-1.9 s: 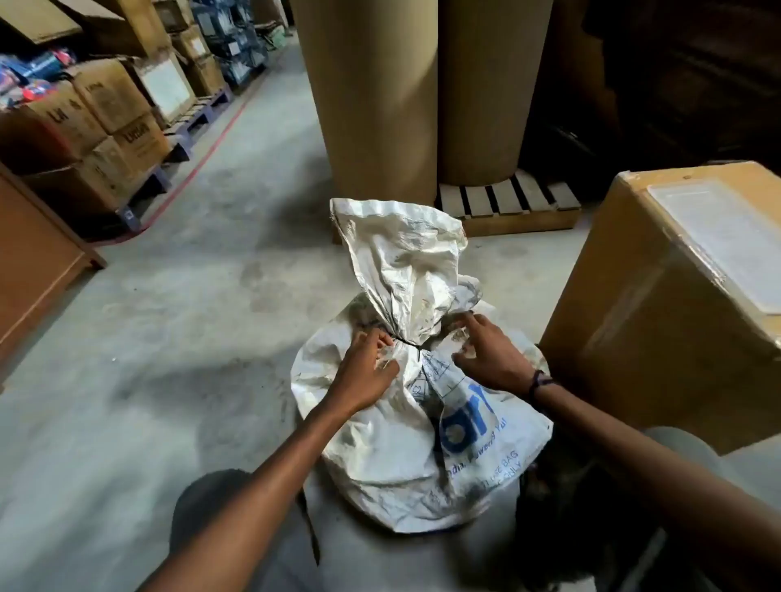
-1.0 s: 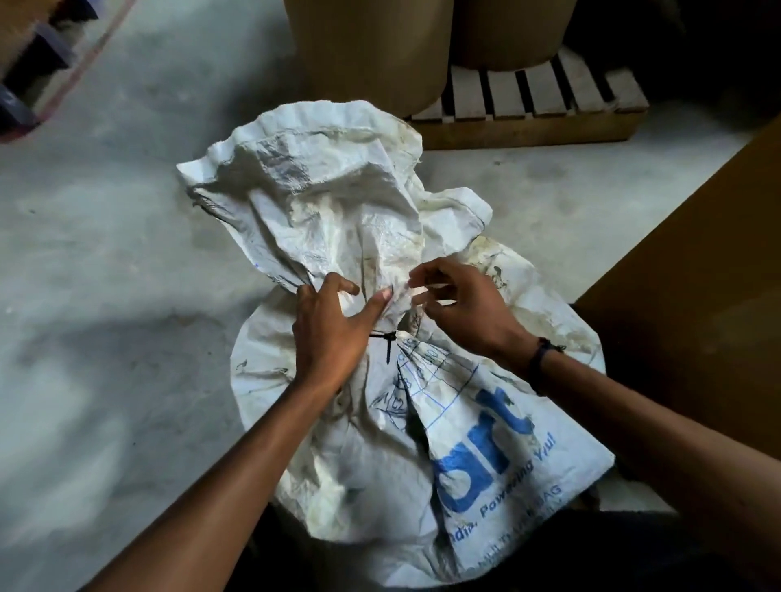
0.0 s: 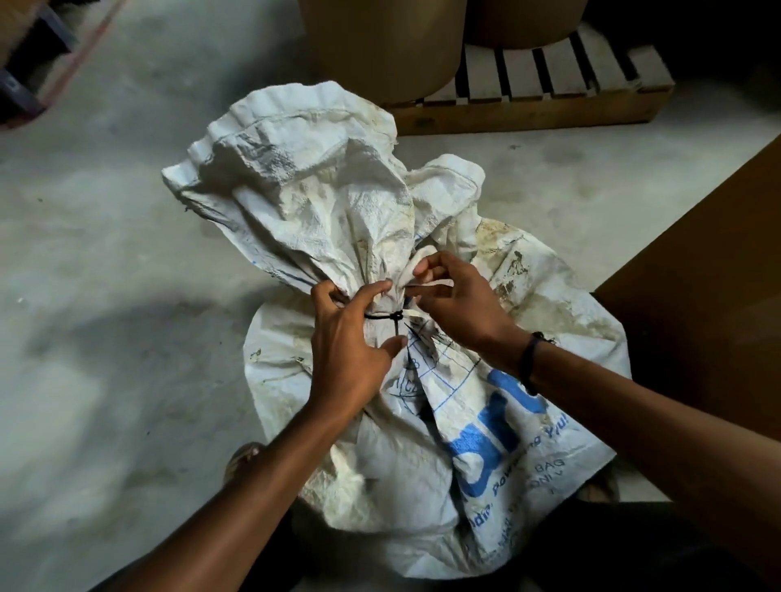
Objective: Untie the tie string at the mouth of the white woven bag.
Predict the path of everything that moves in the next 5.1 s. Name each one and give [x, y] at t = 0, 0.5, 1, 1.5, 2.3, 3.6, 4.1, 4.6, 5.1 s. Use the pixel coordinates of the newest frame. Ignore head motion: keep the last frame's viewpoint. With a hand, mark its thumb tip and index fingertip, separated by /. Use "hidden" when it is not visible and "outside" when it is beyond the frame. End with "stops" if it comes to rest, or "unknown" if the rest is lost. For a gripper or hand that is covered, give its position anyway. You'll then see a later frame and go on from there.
left hand: [404, 337]/[388, 283] [406, 337]/[390, 280] [379, 325]/[384, 316] [386, 335]/[387, 318] [394, 328]/[380, 333] [391, 311]/[385, 322] [391, 312]/[388, 323] [396, 318]/[388, 326] [394, 335]/[389, 334]
right hand: [426, 300]/[416, 281] [411, 320]/[406, 312] [412, 334]/[400, 316] [426, 331]/[399, 317] [420, 326]/[395, 309] [426, 320]/[393, 302] [425, 320]/[393, 301] [408, 305]/[396, 302] [394, 288]/[400, 302]

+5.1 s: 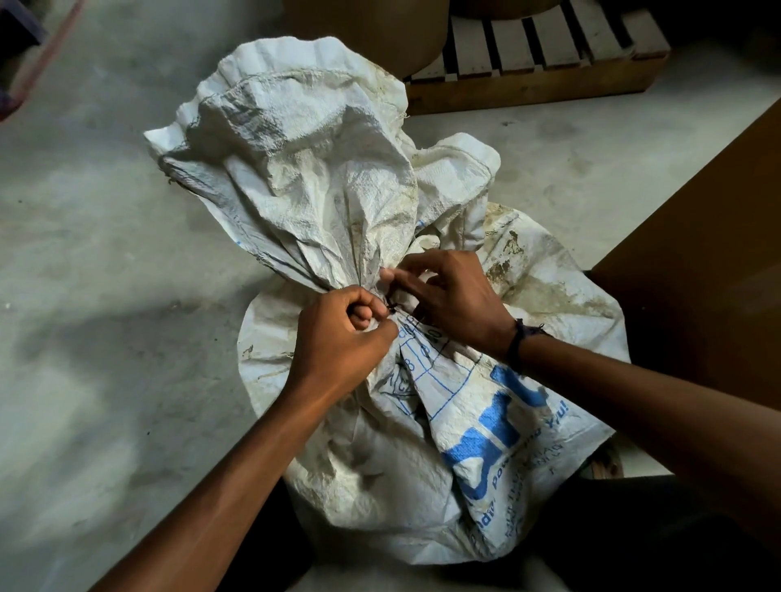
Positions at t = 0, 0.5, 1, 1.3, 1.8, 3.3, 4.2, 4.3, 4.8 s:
white woven bag: [403, 342] [397, 345] [397, 343] [398, 342] [396, 343] [397, 349] [386, 336] [386, 336] [393, 335]
black tie string: [392, 306] [378, 310] [387, 310] [388, 306] [380, 304] [377, 312] [377, 285] [375, 282] [383, 282]
left hand: [388, 323]/[383, 322] [369, 323]/[371, 315] [377, 317]/[376, 306] [372, 316]/[384, 302] [362, 328]/[371, 306] [373, 325]/[367, 312] [371, 288]/[362, 289] [369, 286]/[361, 288] [377, 284]/[363, 284]
right hand: [386, 275]/[393, 289] [383, 307]/[390, 287] [410, 283]/[405, 286] [420, 292]/[394, 285] [409, 310]/[382, 275] [417, 305]/[376, 272] [386, 295]/[384, 278] [387, 294]/[380, 279] [395, 291]/[392, 284]

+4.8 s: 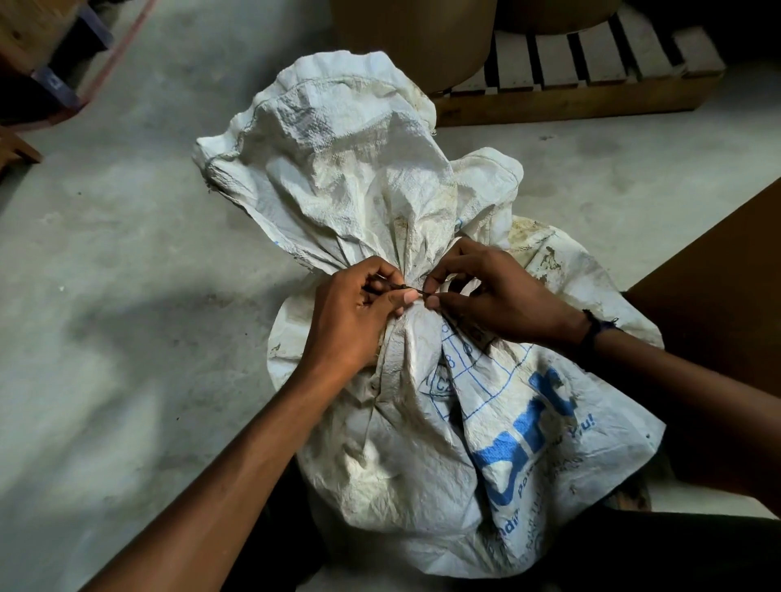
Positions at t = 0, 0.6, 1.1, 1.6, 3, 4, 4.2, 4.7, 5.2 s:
black tie string: [419, 292] [420, 287] [422, 290] [417, 292] [418, 286] [456, 296] [439, 298] [349, 291] [405, 476]
left hand: [412, 293]/[399, 293] [404, 283]/[401, 289] [408, 288]/[402, 288] [401, 295]/[408, 291] [403, 289]/[408, 282] [389, 284]/[395, 275] [383, 283]/[386, 275] [320, 245]/[317, 232] [294, 423]/[280, 413]
right hand: [430, 302]/[427, 295] [431, 295]/[430, 289] [435, 298]/[431, 296] [428, 290]/[425, 298] [435, 284]/[427, 296] [482, 230]/[467, 222] [445, 277]/[438, 268] [390, 321]/[383, 280] [472, 509]/[471, 521]

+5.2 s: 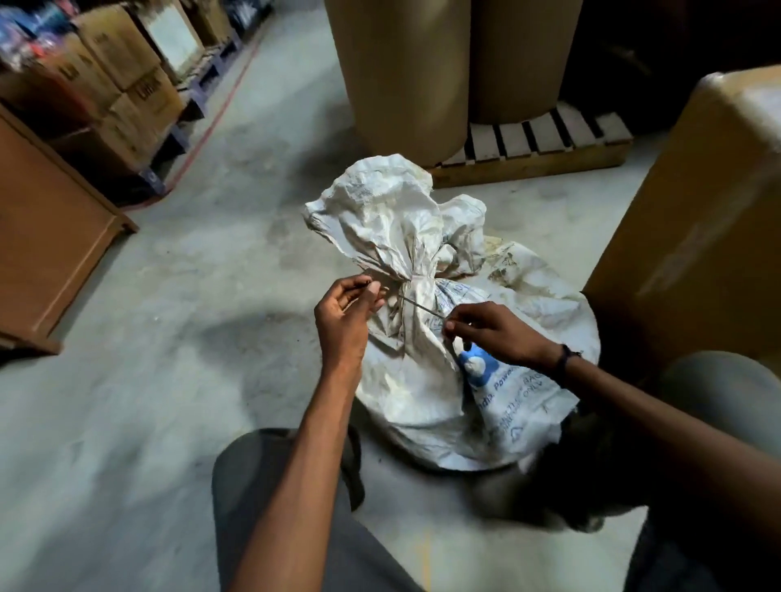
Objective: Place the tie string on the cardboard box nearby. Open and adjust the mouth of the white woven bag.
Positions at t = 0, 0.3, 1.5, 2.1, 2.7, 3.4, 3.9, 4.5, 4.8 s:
white woven bag: [445, 336] [445, 336] [445, 336] [445, 336] [445, 336] [437, 320] [447, 316] [451, 333] [456, 340]
black tie string: [421, 306] [494, 315] outside outside stops
left hand: [376, 287]/[370, 283] [428, 310]/[425, 308] outside [695, 95]/[700, 114] [375, 239]/[379, 251] [393, 239]/[381, 224] [419, 246]/[399, 226] [424, 310]/[421, 283] [429, 328]/[417, 312]
right hand: [451, 326]/[452, 339] [555, 334]/[549, 341] outside outside [464, 288]/[467, 274] [426, 220]/[439, 204] [415, 184]/[440, 146] [448, 138]/[443, 166] [449, 208]/[451, 217]

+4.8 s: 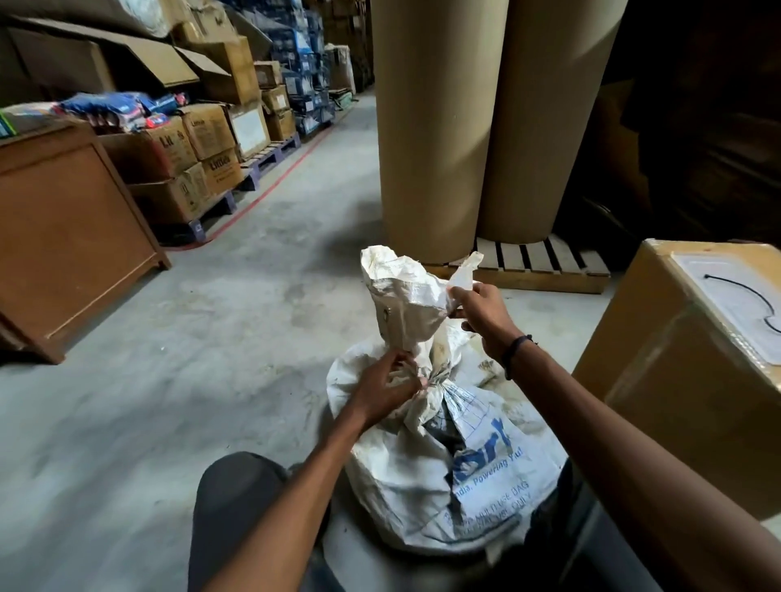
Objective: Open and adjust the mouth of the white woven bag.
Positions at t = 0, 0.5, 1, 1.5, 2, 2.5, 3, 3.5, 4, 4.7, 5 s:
white woven bag: [439, 413] [435, 418] [442, 412] [443, 417] [433, 414] [435, 410] [433, 405] [423, 416] [434, 415] [445, 410] [442, 410]
left hand: [421, 380]/[413, 367] [381, 273]/[367, 274] [397, 316]/[401, 303] [386, 313]/[396, 299] [430, 335]/[383, 306] [437, 443]/[422, 384] [375, 416]/[387, 372] [413, 380]/[390, 347] [422, 431]/[427, 407] [335, 352]/[324, 362] [388, 351]/[370, 352]
right hand: [449, 292]/[450, 299] [443, 394]/[457, 372] [530, 311]/[556, 313] [473, 334]/[494, 286] [443, 299]/[476, 319] [434, 277]/[465, 301] [452, 246]/[474, 274] [419, 367]/[406, 354] [429, 351]/[404, 334] [475, 350]/[493, 340] [466, 342]/[463, 332]

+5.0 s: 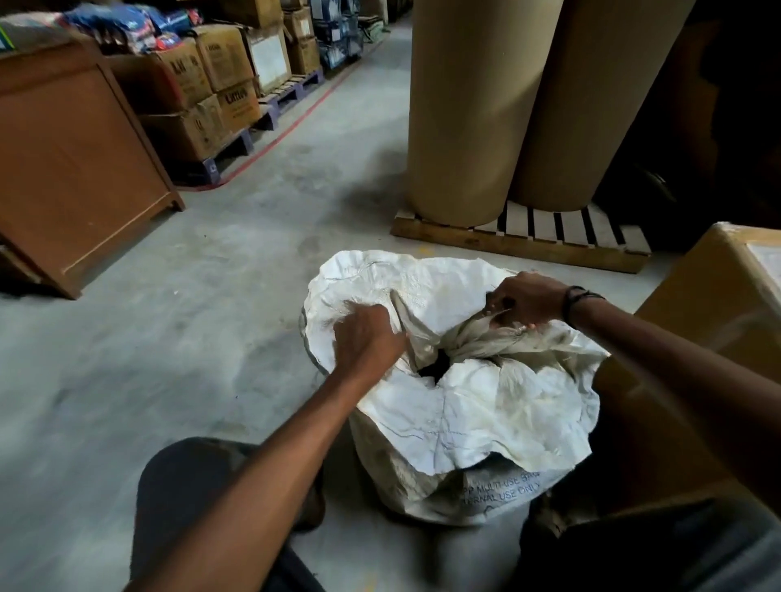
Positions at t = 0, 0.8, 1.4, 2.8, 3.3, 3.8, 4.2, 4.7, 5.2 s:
white woven bag: [454, 388] [457, 373] [450, 371] [461, 385] [429, 408] [457, 403] [443, 385] [450, 400] [446, 403]
left hand: [405, 330]/[384, 329] [386, 412]/[398, 324] [454, 362]/[435, 351] [437, 403]/[416, 324] [418, 362]/[393, 339] [442, 434]/[457, 421] [429, 281]/[425, 246] [400, 291]/[399, 278] [404, 302]/[405, 320]
right hand: [493, 326]/[490, 314] [507, 324]/[479, 278] [475, 331]/[464, 328] [499, 410]/[476, 387] unknown

